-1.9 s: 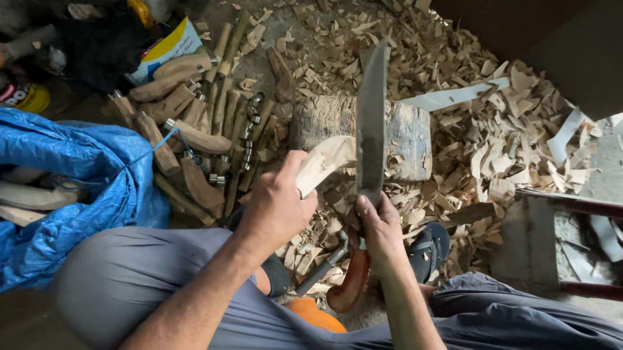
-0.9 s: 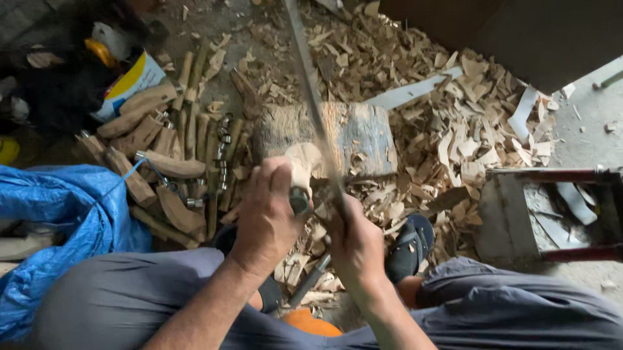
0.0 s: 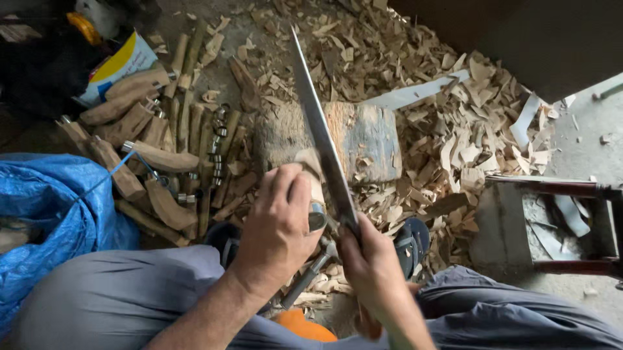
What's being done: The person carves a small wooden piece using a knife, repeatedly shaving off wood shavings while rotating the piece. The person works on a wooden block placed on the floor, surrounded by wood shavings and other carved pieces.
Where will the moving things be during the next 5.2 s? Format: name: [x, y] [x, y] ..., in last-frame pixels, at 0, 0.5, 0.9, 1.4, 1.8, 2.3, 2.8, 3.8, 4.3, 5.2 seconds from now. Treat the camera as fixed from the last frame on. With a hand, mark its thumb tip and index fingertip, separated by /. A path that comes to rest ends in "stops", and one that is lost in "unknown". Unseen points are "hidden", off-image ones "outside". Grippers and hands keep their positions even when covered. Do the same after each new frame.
machete with reddish wooden handle: [334, 175] [331, 158] [318, 176] [342, 159] [335, 160] [346, 163] [349, 151] [339, 163] [322, 176] [329, 174]
curved wooden handle with metal ferrule: [311, 185] [308, 181] [308, 196] [310, 182] [314, 184] [316, 183] [318, 184] [313, 177] [304, 189] [300, 168]
left hand: [323, 209]/[308, 177] [317, 217]/[303, 178] [319, 218]/[301, 176] [317, 206]/[304, 185] [325, 220]/[308, 177] [326, 216]/[310, 179] [315, 205]/[312, 178] [322, 223]/[306, 173] [313, 204]/[297, 174] [307, 193]/[294, 165]
right hand: [345, 229]/[343, 218] [337, 217]/[333, 210] [326, 224]/[328, 215] [354, 234]/[352, 217] [337, 214]/[333, 209] [343, 214]/[339, 211] [350, 215]/[347, 207] [333, 217]/[327, 214] [322, 227]/[318, 216] [327, 206]/[337, 186]

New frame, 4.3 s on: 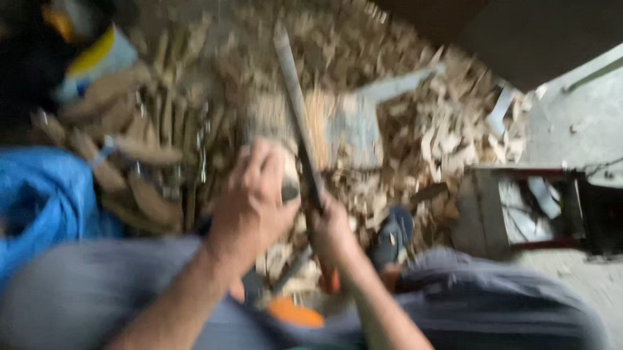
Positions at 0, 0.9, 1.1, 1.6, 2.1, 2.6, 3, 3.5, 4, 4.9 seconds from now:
machete with reddish wooden handle: [307, 160] [314, 159] [319, 168] [325, 161] [320, 132] [323, 121] [334, 112] [333, 105] [291, 160] [311, 169]
curved wooden handle with metal ferrule: [287, 170] [282, 149] [272, 151] [269, 134] [273, 144] [278, 152] [273, 152] [272, 143] [273, 158] [273, 155]
left hand: [296, 185]/[280, 155] [290, 174]/[276, 145] [282, 166]/[264, 129] [275, 147]/[260, 125] [284, 161]/[267, 134] [286, 168]/[268, 141] [286, 165]/[267, 137] [284, 163]/[267, 138] [284, 170]/[263, 146] [285, 171]/[266, 149]
right hand: [307, 210]/[303, 200] [312, 191]/[322, 171] [318, 199]/[315, 199] [321, 195]/[315, 196] [323, 195]/[322, 193] [318, 204]/[316, 199] [319, 201]/[318, 196] [311, 199]/[306, 190] stops

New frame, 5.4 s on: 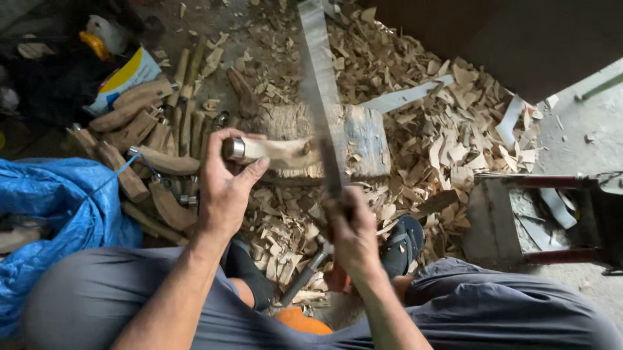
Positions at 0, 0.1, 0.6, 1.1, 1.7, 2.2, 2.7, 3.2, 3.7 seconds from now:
machete with reddish wooden handle: [327, 141] [368, 132] [341, 150] [328, 146] [333, 160] [328, 147] [404, 144] [328, 161] [329, 155]
curved wooden handle with metal ferrule: [270, 151] [282, 150] [281, 154] [279, 150] [279, 162] [276, 151] [292, 160] [275, 158] [276, 157]
left hand: [270, 158]/[248, 134] [269, 156]/[251, 134] [268, 163]/[262, 147] [266, 167]/[262, 146] [268, 163]/[263, 146] [269, 159]/[262, 141] [268, 171]/[261, 153] [267, 169]/[262, 149] [268, 162]/[260, 143]
right hand: [331, 202]/[330, 199] [350, 193]/[351, 198] [338, 193]/[338, 195] [331, 193]/[332, 191] [327, 199]/[326, 195] [327, 192]/[325, 183] [352, 199]/[350, 186] [333, 194]/[336, 201] [325, 190]/[324, 192]

